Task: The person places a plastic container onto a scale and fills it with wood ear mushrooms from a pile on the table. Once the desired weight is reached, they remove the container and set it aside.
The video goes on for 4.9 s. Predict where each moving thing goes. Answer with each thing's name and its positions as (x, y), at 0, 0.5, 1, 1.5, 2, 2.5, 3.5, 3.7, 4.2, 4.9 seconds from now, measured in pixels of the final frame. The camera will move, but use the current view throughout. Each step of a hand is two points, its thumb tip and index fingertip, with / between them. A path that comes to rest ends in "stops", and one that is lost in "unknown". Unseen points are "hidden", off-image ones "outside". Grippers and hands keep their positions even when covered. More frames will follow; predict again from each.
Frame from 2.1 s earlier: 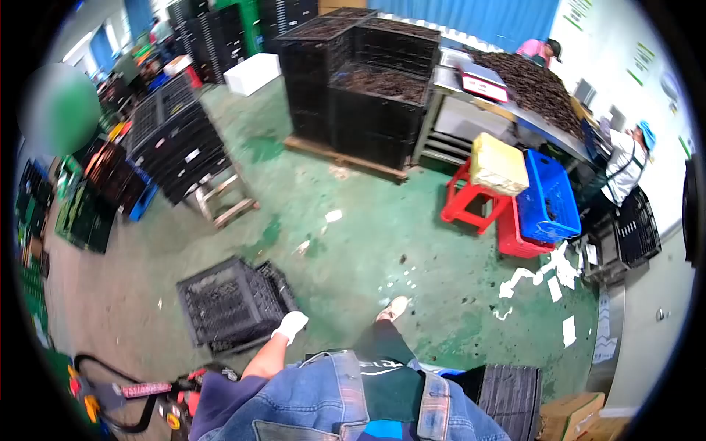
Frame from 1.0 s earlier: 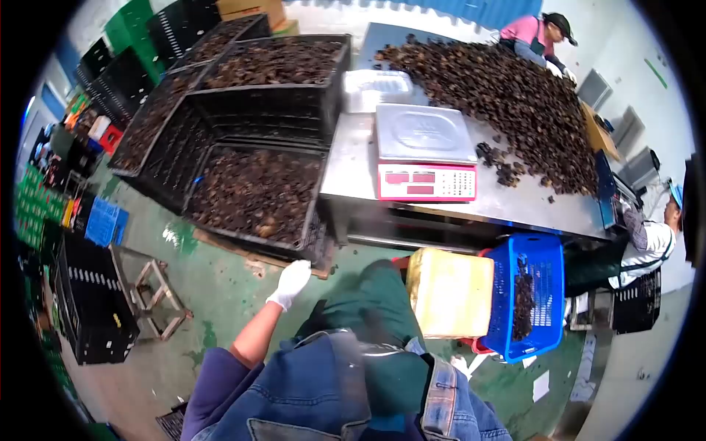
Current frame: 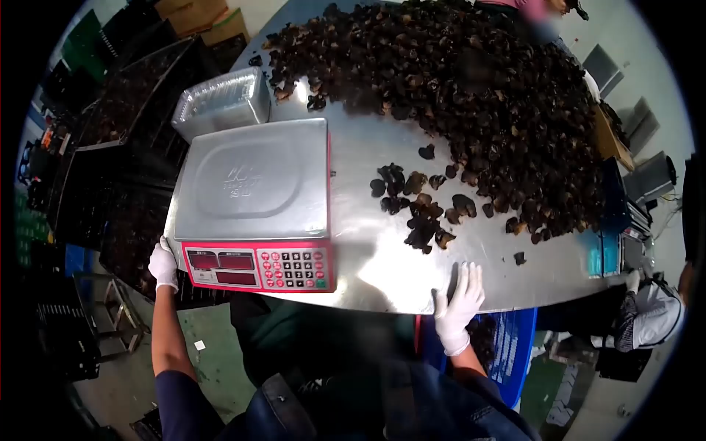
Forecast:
clear plastic container: (218, 99) (218, 99) (218, 99) (220, 101) (223, 98) (254, 168) (267, 154) stops
small batch of wood ear mushrooms: (419, 206) (419, 206) (419, 206) (408, 203) (408, 206) (408, 206) (414, 220) (406, 220) (425, 233) (416, 233)
left hand: (162, 236)/(164, 249) (158, 232)/(163, 245) (158, 239)/(158, 245) (212, 112)/(217, 105) (210, 103)/(215, 100) (252, 206)/(255, 186) (432, 193)/(443, 174) (430, 195)/(437, 181) (432, 228)/(439, 215) (415, 230)/(424, 190)
right hand: (437, 289)/(466, 266) (435, 288)/(462, 263) (450, 227)/(477, 206) (425, 206)/(444, 185) (477, 249)/(482, 237) (440, 235)/(463, 210) (452, 257)/(449, 246) (476, 284)/(475, 284) (508, 249)/(515, 240) (514, 248)/(535, 234)

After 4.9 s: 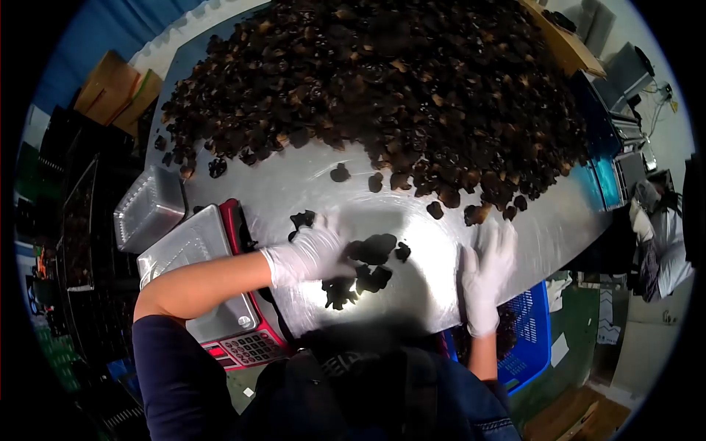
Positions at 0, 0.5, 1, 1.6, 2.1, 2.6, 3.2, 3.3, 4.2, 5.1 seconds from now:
left hand: (348, 274)/(347, 222) (370, 212)/(382, 172) (376, 238)/(382, 220) (365, 219)/(362, 214) (413, 252)/(416, 237) (394, 195)/(394, 188) (435, 200)/(448, 171) (395, 179)/(406, 146) (369, 167)/(374, 151) (360, 180)/(372, 170)
right hand: (475, 250)/(498, 226) (410, 254)/(408, 232) (438, 250)/(444, 233) (432, 222)/(434, 216) (522, 284)/(523, 279) (434, 225)/(439, 199) (439, 228)/(458, 201) (429, 216)/(449, 188) (443, 198)/(450, 174) (388, 245)/(375, 228)

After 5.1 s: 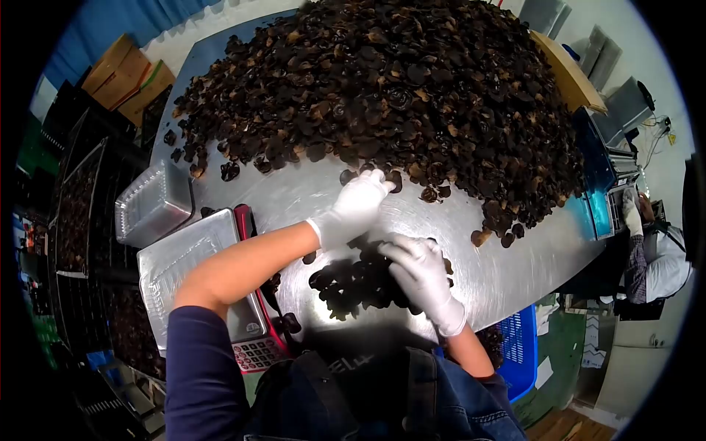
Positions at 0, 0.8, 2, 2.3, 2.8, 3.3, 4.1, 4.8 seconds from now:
small batch of wood ear mushrooms: (367, 279) (372, 278) (377, 274) (381, 276) (385, 274) (381, 276) (371, 286) (369, 277)
left hand: (375, 200)/(387, 190) (391, 197)/(385, 185) (366, 216)/(370, 212) (362, 240)/(379, 238) (377, 249)/(388, 234) (380, 242)/(390, 222) (404, 259)/(406, 247) (358, 224)/(357, 190)
right hand: (400, 262)/(389, 246) (423, 259)/(424, 247) (478, 236)/(480, 224) (444, 222)/(450, 217) (444, 254)/(445, 242) (499, 283)/(501, 276) (484, 276)/(487, 277) (474, 227)/(473, 220)

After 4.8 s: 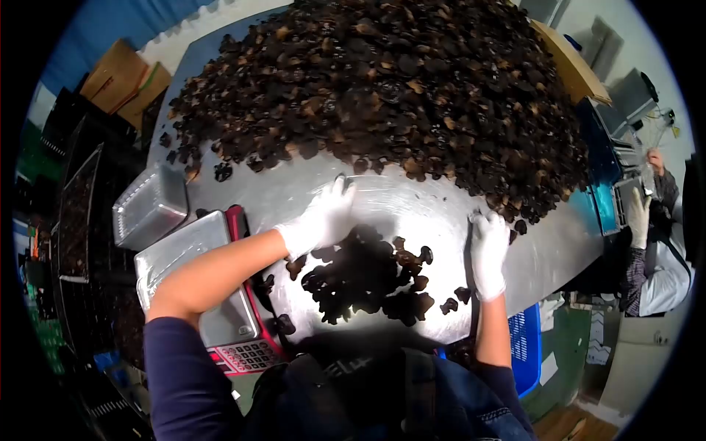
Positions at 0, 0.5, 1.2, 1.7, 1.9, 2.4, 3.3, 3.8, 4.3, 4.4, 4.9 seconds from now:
small batch of wood ear mushrooms: (364, 277) (364, 277) (377, 284) (371, 288) (365, 269) (381, 281) (371, 280) stops
left hand: (352, 222)/(350, 187) (379, 211)/(380, 174) (415, 248)/(422, 216) (427, 271)/(445, 255) (406, 301)/(429, 284) (375, 281)/(383, 235) (365, 226)/(360, 207) (399, 231)/(398, 223) (385, 245)/(382, 232) (375, 213)/(382, 188) (355, 237)/(362, 214)
right hand: (474, 224)/(473, 217) (494, 242)/(501, 230) (494, 253)/(496, 251) (491, 320)/(494, 320) (518, 321)/(525, 314) (425, 228)/(426, 210) (437, 233)/(431, 228) (445, 213)/(450, 194) (511, 301)/(510, 295) (509, 289)/(511, 280) (393, 211)/(388, 203)

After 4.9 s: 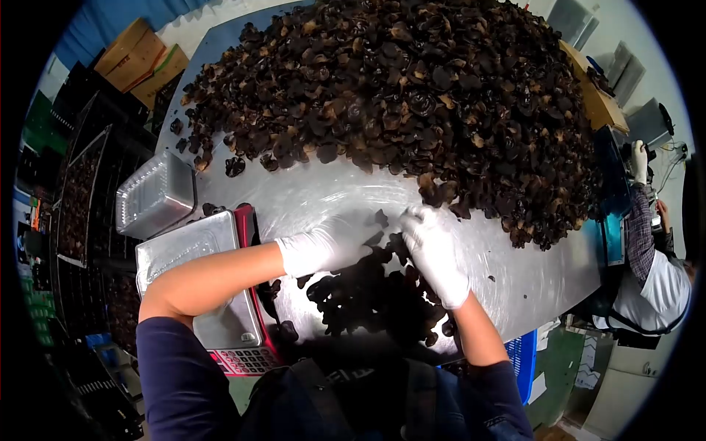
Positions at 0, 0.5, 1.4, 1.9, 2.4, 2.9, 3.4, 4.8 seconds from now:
left hand: (369, 251)/(378, 228) (390, 231)/(394, 224) (410, 189)/(403, 187) (414, 203)/(403, 194) (408, 217)/(411, 200) (411, 207)/(410, 205) (391, 249)/(401, 238) (377, 297)/(384, 251)
right hand: (411, 228)/(406, 219) (470, 231)/(471, 220) (490, 341)/(502, 321) (412, 263)/(415, 243) (469, 231)/(473, 219) (449, 245)/(451, 232) (466, 219)/(464, 214) (442, 251)/(439, 245)

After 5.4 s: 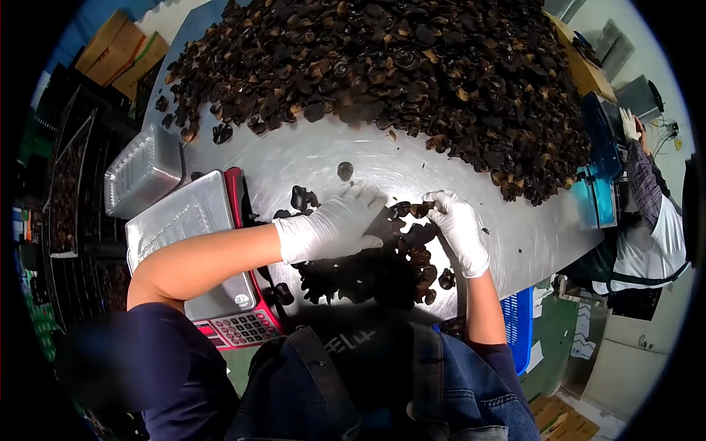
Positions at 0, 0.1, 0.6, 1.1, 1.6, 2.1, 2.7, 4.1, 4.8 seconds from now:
left hand: (379, 242)/(381, 197) (379, 237)/(381, 192) (393, 249)/(407, 217) (393, 245)/(396, 207) (357, 188)/(366, 148) (378, 196)/(384, 163) (421, 168)/(429, 150) (425, 188)/(433, 176) (478, 202)/(485, 198)
right hand: (433, 217)/(429, 203) (452, 231)/(455, 222) (414, 255)/(426, 215) (390, 169)/(386, 136) (528, 292)/(541, 285) (442, 179)/(445, 161) (455, 194)/(456, 188) (471, 219)/(473, 214) (446, 239)/(455, 221)

